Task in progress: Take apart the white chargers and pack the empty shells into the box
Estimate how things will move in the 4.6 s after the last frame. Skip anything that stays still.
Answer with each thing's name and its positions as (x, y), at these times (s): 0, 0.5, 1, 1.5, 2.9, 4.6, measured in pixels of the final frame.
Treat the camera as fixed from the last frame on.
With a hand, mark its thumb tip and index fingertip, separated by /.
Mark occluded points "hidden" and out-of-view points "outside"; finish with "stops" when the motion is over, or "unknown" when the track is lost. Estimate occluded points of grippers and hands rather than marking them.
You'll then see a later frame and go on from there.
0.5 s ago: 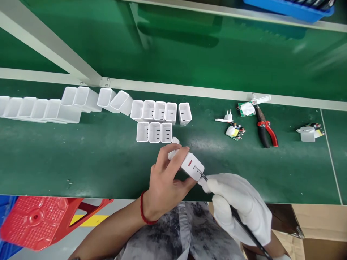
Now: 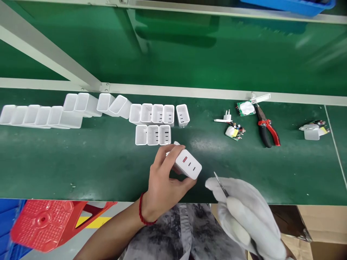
black tweezers: (241, 220) (248, 218) (250, 216) (242, 220) (244, 225) (262, 220)
left hand: (189, 168)/(187, 149) (186, 166)/(191, 150) (186, 161)/(191, 151) (188, 168)/(189, 150) (187, 162)/(189, 150) (187, 163)/(191, 152)

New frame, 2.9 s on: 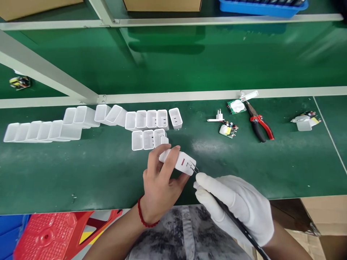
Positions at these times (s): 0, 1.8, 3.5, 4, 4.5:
white charger with plug cap: (184, 162) (185, 164) (214, 65) stops
black tweezers: (232, 216) (248, 209) hidden (256, 136) hidden
white charger shell: (159, 137) (159, 137) (157, 139) (173, 159) (163, 170)
left hand: (181, 163)/(181, 151) (181, 163)/(183, 152) (154, 155)/(157, 145) (171, 170)/(174, 171) (165, 178)/(162, 155)
right hand: (208, 188)/(200, 176) (247, 195)/(225, 176) unknown

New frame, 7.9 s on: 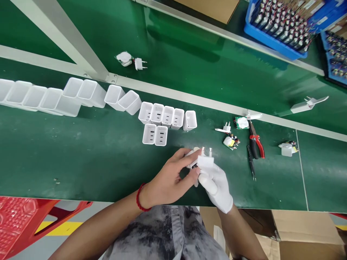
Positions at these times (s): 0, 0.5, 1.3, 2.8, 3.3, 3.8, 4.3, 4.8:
white charger shell: (196, 166) (196, 168) (198, 158) (242, 88) stops
white charger shell: (161, 136) (161, 136) (161, 136) (167, 171) (196, 169) (198, 169) (198, 168) (197, 165)
circuit board with plug cap: (203, 162) (201, 164) (200, 151) (251, 78) stops
circuit board with plug cap: (126, 58) (126, 58) (126, 58) (205, 104) hidden (222, 185) (216, 178) (204, 165)
left hand: (198, 171)/(205, 151) (196, 170)/(204, 154) (195, 156)/(195, 139) (169, 189)/(163, 159) (204, 183)/(205, 155) (206, 182)/(210, 157) (203, 178)/(208, 155) (207, 179)/(202, 151)
right hand: (198, 175)/(190, 159) (196, 175)/(190, 173) (196, 170)/(201, 149) (220, 122)/(220, 97) (222, 191)/(240, 170) (213, 183)/(221, 162) (213, 178)/(216, 164) (211, 191)/(234, 151)

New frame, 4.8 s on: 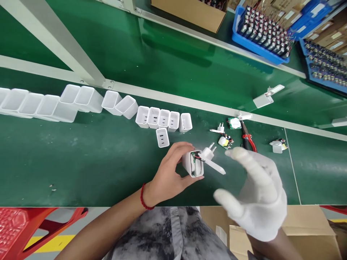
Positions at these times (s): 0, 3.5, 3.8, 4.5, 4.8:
white charger shell: (194, 164) (283, 102) stops
white charger shell: (163, 137) (169, 150) (180, 158) (185, 162) (187, 162)
circuit board with plug cap: (199, 162) (297, 97) stops
circuit board with plug cap: (224, 142) (224, 142) (229, 138) (199, 166) (199, 165)
left hand: (203, 177)/(197, 151) (168, 160)/(169, 156) (180, 167)/(177, 142) (195, 176)/(196, 147) (194, 173)/(198, 147)
right hand: (206, 186)/(225, 148) (220, 149)/(223, 128) (223, 141)/(230, 121) (197, 186)/(227, 134) (198, 183)/(216, 136)

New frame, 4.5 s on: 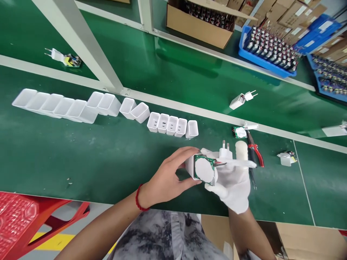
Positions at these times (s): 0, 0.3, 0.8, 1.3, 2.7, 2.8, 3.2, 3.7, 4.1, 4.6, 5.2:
white charger shell: (191, 166) (194, 166) (195, 166) (198, 165) (198, 168) (198, 168) (199, 166) (222, 156) (213, 141) (216, 92) (272, 114)
circuit board with plug cap: (205, 170) (205, 169) (205, 167) (201, 163) (201, 160) (200, 160) (198, 157) (227, 140) (221, 125) (225, 86) (240, 88)
circuit board with plug cap: (71, 61) (71, 61) (71, 61) (71, 61) (71, 61) (71, 61) (71, 61) (71, 61) (71, 61) (71, 61) (180, 80)
left hand: (200, 180)/(203, 153) (200, 178)/(204, 152) (199, 177)/(204, 152) (201, 175)/(203, 151) (198, 167)/(207, 159) (197, 166)/(206, 159) (197, 159)/(201, 157) (197, 165)/(202, 153) (189, 153)/(193, 140) (183, 142)/(188, 135) (183, 145)/(189, 141)
right hand: (202, 190)/(232, 142) (204, 187)/(222, 143) (207, 183)/(231, 147) (204, 178)/(208, 145) (197, 166)/(194, 151) (197, 164)/(191, 152) (202, 174)/(201, 154) (229, 149)/(220, 143) (226, 137)/(214, 131) (223, 97)/(228, 92) (190, 101)/(190, 86)

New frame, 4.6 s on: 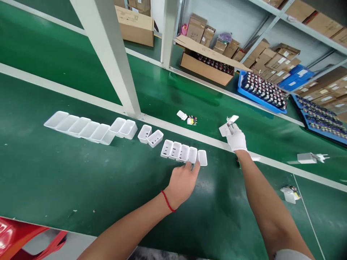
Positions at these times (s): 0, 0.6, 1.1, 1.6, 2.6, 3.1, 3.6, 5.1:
white charger shell: (226, 130) (282, 168) stops
white charger shell: (202, 157) (201, 164) (205, 187) (198, 196) (212, 204) (212, 203) (210, 201) (213, 202)
circuit board with plug cap: (232, 122) (246, 129) stops
circuit board with plug cap: (191, 120) (202, 125) (269, 198) (249, 209) hidden hidden (225, 207) (224, 203)
left hand: (193, 171)/(197, 163) (193, 174)/(198, 170) (208, 199)/(205, 182) (200, 214)/(189, 198) (217, 216)/(224, 191) (213, 211)/(223, 188) (211, 209)/(221, 189) (211, 204)/(219, 187)
right hand: (228, 129)/(232, 125) (198, 129)/(198, 116) (254, 180)/(244, 153) (245, 207)/(239, 177) unknown

